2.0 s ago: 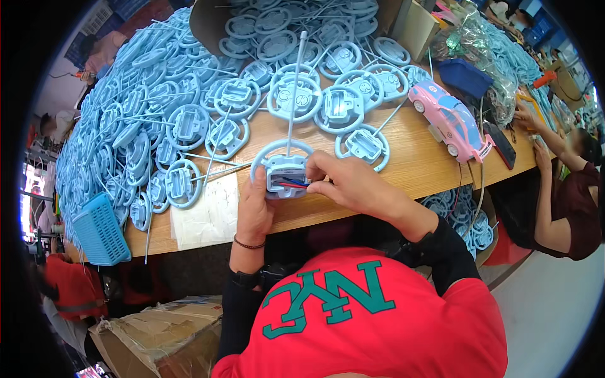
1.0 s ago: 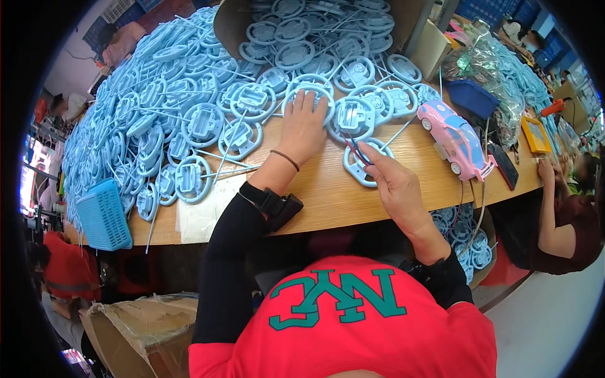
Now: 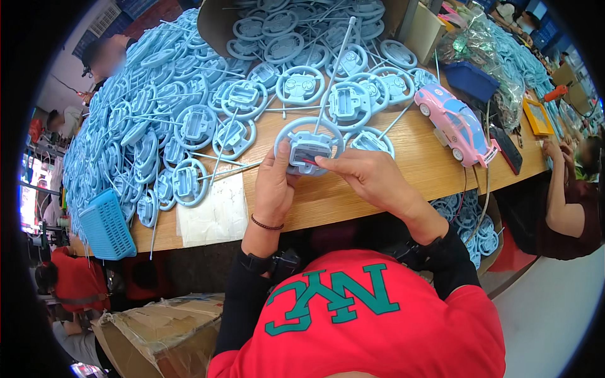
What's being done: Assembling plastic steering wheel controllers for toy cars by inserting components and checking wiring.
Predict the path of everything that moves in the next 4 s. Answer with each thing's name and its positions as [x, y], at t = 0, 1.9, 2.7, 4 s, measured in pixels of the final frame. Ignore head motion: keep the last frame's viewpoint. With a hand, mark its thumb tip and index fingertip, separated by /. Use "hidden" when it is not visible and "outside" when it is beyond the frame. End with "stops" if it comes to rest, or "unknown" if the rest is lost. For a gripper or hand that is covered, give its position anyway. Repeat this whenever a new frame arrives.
red and blue test probe wires: [311, 161] [321, 145] [313, 164] [309, 167]
light blue steering wheel controller: [301, 87] [275, 119] [311, 153] [161, 173]
left hand: [280, 143]/[298, 137] [264, 111]/[275, 100] [283, 144]/[290, 136] [172, 190]/[153, 175]
right hand: [342, 170]/[320, 162] [346, 159]/[329, 141] [345, 173]/[323, 165] [342, 181]/[320, 167]

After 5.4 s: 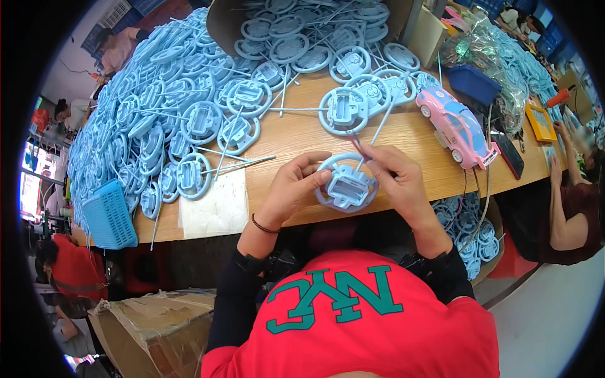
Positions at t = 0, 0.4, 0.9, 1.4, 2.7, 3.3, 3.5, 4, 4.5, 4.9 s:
red and blue test probe wires: [359, 148] [337, 179] [325, 177] [323, 184] [302, 212] [304, 194] [348, 141] [360, 90] [357, 100] [366, 104]
light blue steering wheel controller: [346, 183] [325, 166] [326, 165] [322, 169] [301, 200] [214, 179] [88, 315] hidden hidden hidden
left hand: [329, 172]/[331, 157] [304, 156]/[312, 155] [302, 158]/[312, 152] [295, 159]/[315, 155] [272, 193]/[298, 187] [190, 187]/[195, 171] [114, 344]/[71, 281] [314, 143]/[312, 148] [336, 139]/[336, 131] [318, 112]/[310, 93]
right hand: [373, 163]/[364, 143] [368, 190]/[347, 179] [357, 188]/[336, 176] [351, 194]/[332, 184] [332, 218]/[312, 211] [334, 206]/[314, 194] [363, 156]/[354, 138] [361, 102]/[361, 86] [360, 111]/[357, 94] [376, 121]/[368, 102]

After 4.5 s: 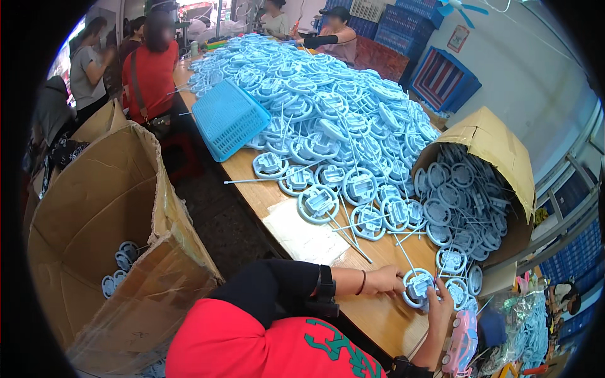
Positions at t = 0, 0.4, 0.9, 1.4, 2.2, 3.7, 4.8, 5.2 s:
red and blue test probe wires: [436, 283] [441, 292] [405, 300] [402, 299] [399, 297] [425, 316] [422, 298] [416, 298]
light blue steering wheel controller: [419, 287] [428, 278] [408, 290] [404, 293] [399, 290] hidden hidden hidden
light blue steering wheel controller: [455, 293] [455, 293] [455, 293] [455, 293] [455, 293] [433, 296] [428, 291] [422, 289]
left hand: [404, 291]/[407, 285] [422, 272]/[426, 256] [406, 276]/[410, 272] [406, 278]/[406, 278] [403, 273]/[403, 281] [426, 303]/[435, 286] [421, 277]/[426, 277] [416, 272]/[419, 276]
right hand: [430, 290]/[438, 279] [435, 305]/[442, 292] [411, 320]/[411, 305] [406, 319]/[406, 305] [401, 317]/[402, 303] [421, 330]/[430, 318] [421, 320]/[426, 305] [418, 320]/[419, 306]

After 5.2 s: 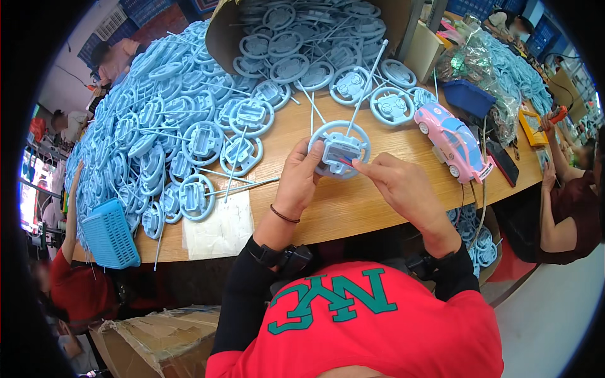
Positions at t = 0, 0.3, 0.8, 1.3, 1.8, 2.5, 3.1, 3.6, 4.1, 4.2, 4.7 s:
red and blue test probe wires: [346, 162] [338, 162] [340, 165] [341, 166] [342, 168] [355, 165] [359, 177] [361, 176] [365, 174] [365, 175] [348, 173]
light blue steering wheel controller: [339, 149] [339, 150] [341, 152] [342, 153] [343, 156] [167, 154] hidden hidden hidden hidden hidden
light blue steering wheel controller: [289, 69] [289, 69] [289, 69] [289, 69] [289, 69] [289, 69] [289, 69] [289, 69] [287, 67] [288, 71] [329, 154]
left hand: [316, 141]/[327, 138] [315, 142]/[325, 137] [317, 142]/[330, 139] [318, 143]/[332, 142] [321, 142]/[341, 143] [171, 171]/[152, 153] [285, 100]/[266, 78] [270, 107]/[259, 90] [281, 78]/[276, 75] [287, 81]/[280, 78] [322, 133]/[323, 140]
right hand: [375, 176]/[359, 165] [365, 176]/[348, 162] [366, 181]/[349, 166] [365, 180]/[351, 167] [366, 182]/[352, 170] [373, 180]/[361, 164] [372, 190]/[363, 177] [373, 190]/[366, 175] [378, 188]/[369, 172] [377, 188]/[368, 172] [371, 184]/[359, 172]

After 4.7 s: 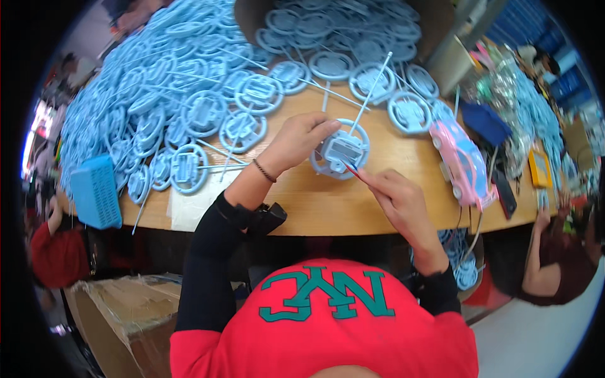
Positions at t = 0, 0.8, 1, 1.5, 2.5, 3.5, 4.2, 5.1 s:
red and blue test probe wires: [354, 171] [347, 167] [347, 167] [339, 167] [372, 184] [357, 166] [351, 169] [357, 170]
light blue steering wheel controller: [340, 148] [355, 155] [355, 155] [333, 152] hidden hidden hidden hidden
light blue steering wheel controller: [331, 65] [331, 65] [331, 65] [331, 65] [335, 63] [359, 152] [356, 159] [101, 167]
left hand: [336, 124]/[334, 131] [332, 140]/[339, 140] [335, 138]/[347, 146] [310, 133]/[322, 140] [318, 76]/[320, 68] [342, 142]/[347, 130] [338, 139]/[344, 143] [119, 214]/[99, 177]
right hand: [374, 187]/[365, 173] [371, 188]/[357, 170] [368, 186]/[357, 172] [360, 184]/[348, 169] [386, 202]/[380, 185] [376, 185]/[366, 169] [373, 190]/[360, 173] [374, 189]/[367, 172]

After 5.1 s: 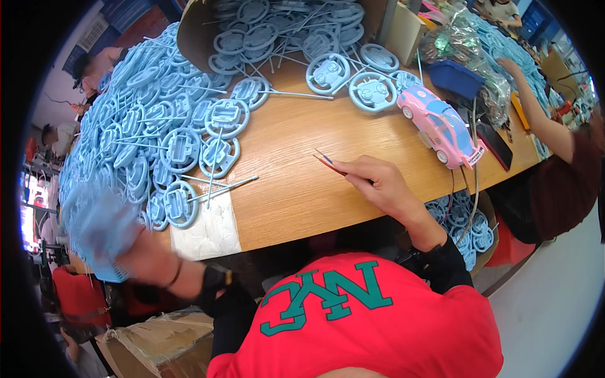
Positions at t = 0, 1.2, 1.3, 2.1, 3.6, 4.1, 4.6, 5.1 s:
red and blue test probe wires: [330, 163] [360, 177] [360, 177] [385, 166] hidden [335, 165] [323, 162] [324, 163]
light blue steering wheel controller: [328, 73] [314, 113] [312, 117] [302, 130] stops
light blue steering wheel controller: [406, 82] [406, 82] [406, 82] [392, 107] [340, 149] [293, 153] [313, 151] [312, 151]
left hand: [125, 257]/[102, 230] [332, 95]/[324, 85] [328, 101]/[321, 90] [387, 135]/[394, 103] [353, 147]/[357, 126] [299, 140]/[307, 134] [300, 143]/[309, 139] [301, 142]/[310, 132]
right hand: [352, 178]/[340, 163] [374, 192]/[364, 176] [375, 191]/[364, 176] [391, 185]/[386, 166] [398, 136]/[398, 117] [357, 173]/[341, 159] [355, 175]/[333, 161] [349, 178]/[332, 162]

